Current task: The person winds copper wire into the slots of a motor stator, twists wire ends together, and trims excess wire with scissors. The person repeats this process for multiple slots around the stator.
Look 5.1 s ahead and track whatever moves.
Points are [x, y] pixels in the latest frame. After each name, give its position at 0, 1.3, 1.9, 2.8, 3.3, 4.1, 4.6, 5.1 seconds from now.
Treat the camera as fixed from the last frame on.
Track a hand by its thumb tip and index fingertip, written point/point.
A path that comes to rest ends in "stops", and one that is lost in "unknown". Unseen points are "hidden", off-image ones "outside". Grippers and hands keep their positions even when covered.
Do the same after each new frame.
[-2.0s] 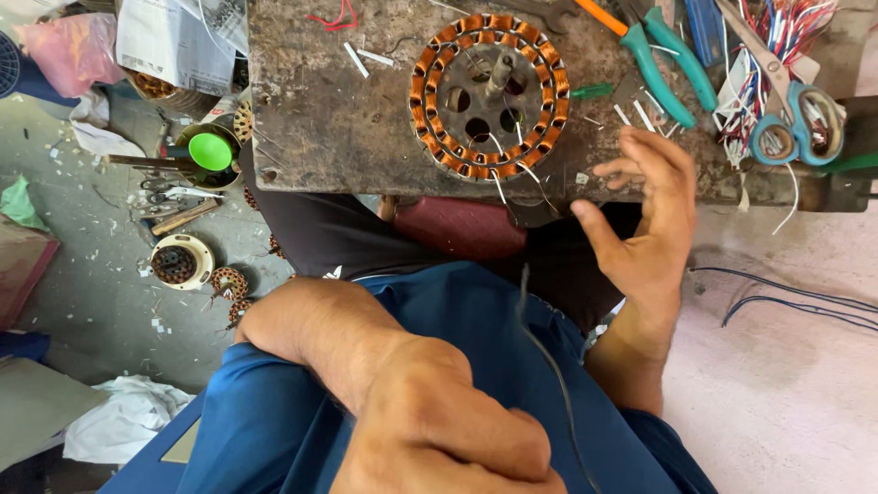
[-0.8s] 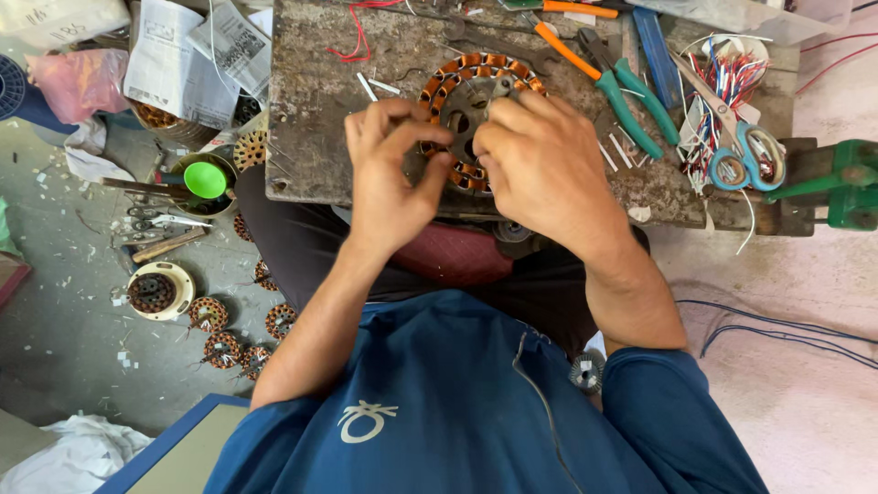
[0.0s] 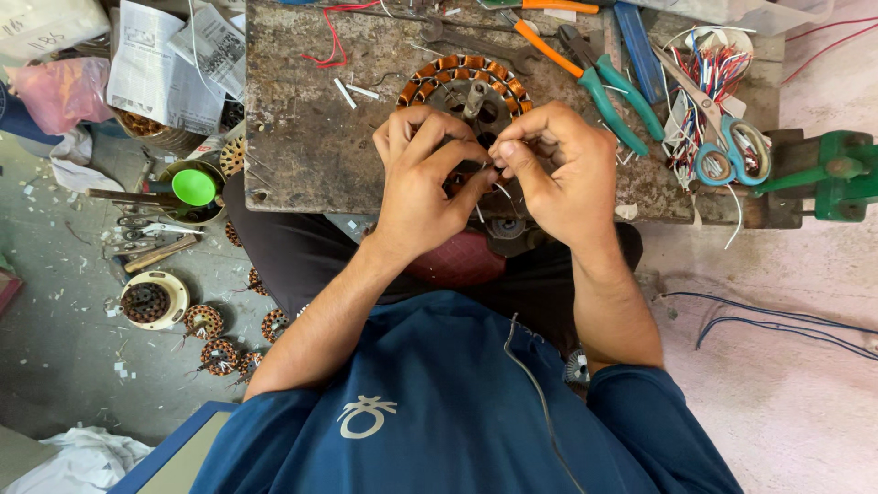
thin black lead wire: [543, 403] [543, 403] [543, 403] [542, 389] [486, 435] [499, 296] [503, 296] [523, 296]
left hand: [493, 178]/[484, 162] [450, 176]/[455, 153] [484, 178]/[477, 159] [463, 176]/[459, 143] [427, 233]/[417, 212] [489, 301]/[504, 289] [500, 317]/[519, 293] [539, 322]/[549, 308]
right hand: [506, 138]/[508, 136] [484, 178]/[484, 169] [484, 173]/[485, 152] [535, 251]/[542, 249] [497, 312]/[501, 308] [515, 300]/[520, 290] [521, 307]/[531, 300] [543, 312]/[545, 304]

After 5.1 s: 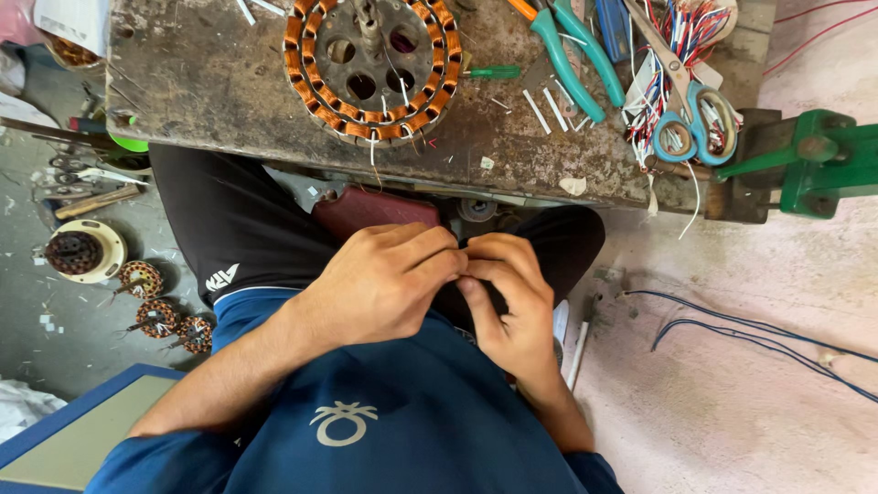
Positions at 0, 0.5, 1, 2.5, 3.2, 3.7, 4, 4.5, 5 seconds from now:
copper-wound motor stator: [372, 58] [372, 58] [372, 58] [373, 37] stops
thin black lead wire: [461, 269] [418, 252] [352, 67] [386, 95] [388, 97] [395, 101] [397, 105] hidden hidden
left hand: [445, 283]/[453, 266] [405, 267]/[414, 216] [338, 70]/[331, 61] [377, 95]/[374, 84] [385, 100]/[377, 90] [383, 106]/[378, 87] [383, 104]/[376, 91] [387, 104]/[378, 91] [392, 111]/[381, 95]
right hand: [459, 277]/[461, 268] [409, 247]/[413, 231] [364, 79]/[356, 62] [393, 80]/[391, 65] [389, 82]/[391, 70] [409, 86]/[409, 72] [415, 126]/[396, 111] [437, 124]/[416, 105] [411, 102]/[417, 94]

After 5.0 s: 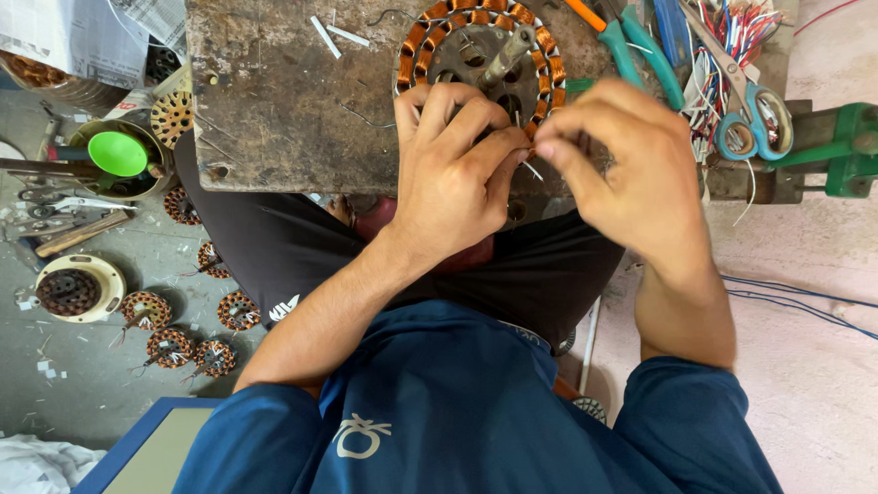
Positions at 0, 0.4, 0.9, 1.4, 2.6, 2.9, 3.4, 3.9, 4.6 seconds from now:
right hand: [543, 144]/[553, 137] [538, 174]/[548, 161] [537, 174]/[545, 159] [535, 170]/[545, 158] [531, 140]/[543, 130] [534, 122]/[548, 117] [531, 125]/[541, 119] [536, 147]/[549, 139] [542, 122]/[552, 119]

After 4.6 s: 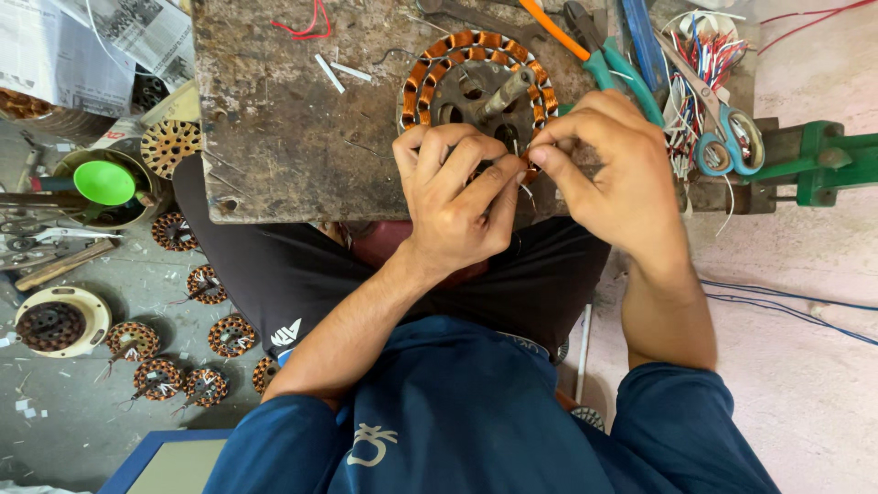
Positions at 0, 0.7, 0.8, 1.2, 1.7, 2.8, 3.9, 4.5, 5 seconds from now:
blue-handled scissors: [715, 108] [715, 108] [715, 108] [715, 108] [715, 108] [718, 126] [620, 269] [570, 285] [579, 286]
right hand: [536, 151]/[546, 149] [538, 158]/[544, 149] [533, 159]/[543, 152] [536, 158]/[546, 152] [536, 165]/[546, 161] [716, 156]/[729, 144] [668, 341]/[579, 315] [613, 313]/[555, 331] [615, 306]/[557, 330]

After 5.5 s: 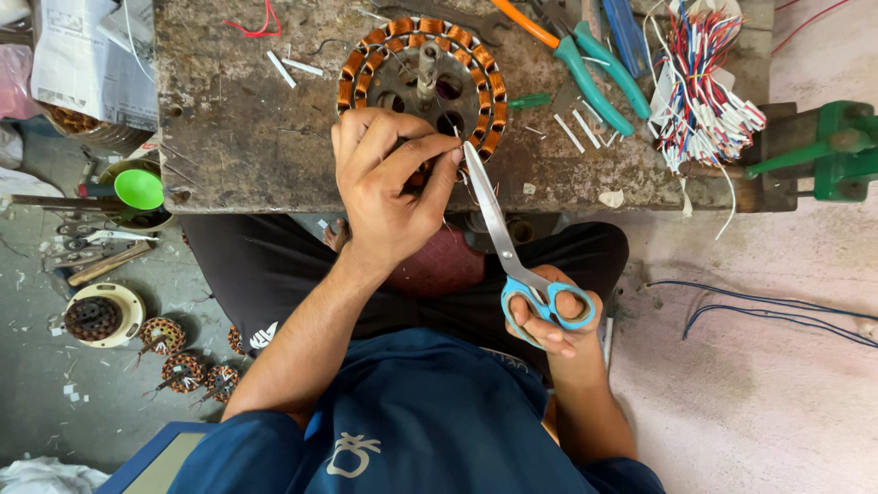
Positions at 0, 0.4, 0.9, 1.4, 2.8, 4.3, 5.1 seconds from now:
copper-wound motor stator: [421, 100] [421, 102] [420, 112] [414, 106] [440, 122] stops
blue-handled scissors: [513, 263] [699, 131] [709, 131] [721, 132] stops
thin black lead wire: [436, 162] [427, 153] [431, 149] [435, 145] [359, 154] stops
thin red lead wire: [257, 27] [257, 27] [257, 27] [257, 27] [252, 11] [509, 485] [544, 430]
left hand: [457, 150]/[454, 143] [447, 148]/[443, 142] [447, 152]/[448, 147] [447, 153]/[442, 145] outside [434, 487]/[410, 486] [542, 447]/[559, 470]
right hand: [574, 295]/[520, 319] [669, 185]/[702, 171] [631, 102]/[634, 92] [481, 147]/[463, 137] [560, 243]/[551, 244] [600, 344]/[591, 370] [563, 371]/[590, 376]

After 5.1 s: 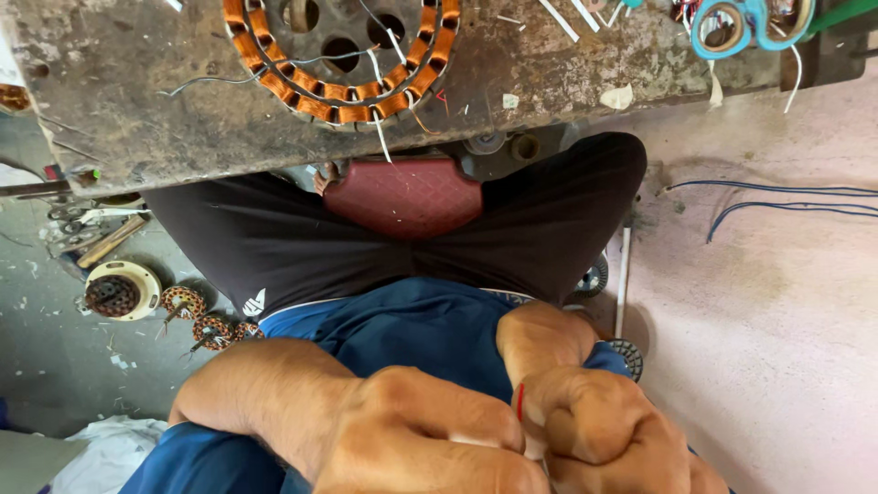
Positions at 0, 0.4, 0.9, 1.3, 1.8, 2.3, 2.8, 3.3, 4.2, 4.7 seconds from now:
thin red lead wire: [520, 403] [495, 259] [460, 257] [448, 268] [453, 288] [426, 280] [162, 101] [229, 100] [328, 99] [345, 91]
left hand: [520, 421]/[535, 458] [539, 274]/[611, 303] [443, 255]/[438, 244] [438, 274]/[435, 269] [442, 298]/[440, 289] [405, 302]/[393, 290] [374, 92]/[389, 65] [421, 84]/[438, 60] [424, 94]/[425, 70] [440, 107]/[445, 93]
right hand: [536, 336]/[573, 338] [593, 232]/[565, 271] [458, 239]/[464, 233] [443, 260]/[452, 252] [444, 280]/[443, 271] [432, 270]/[438, 236] [484, 125]/[457, 83] [496, 115]/[458, 62] [453, 62]/[459, 43] [461, 63]/[462, 43]

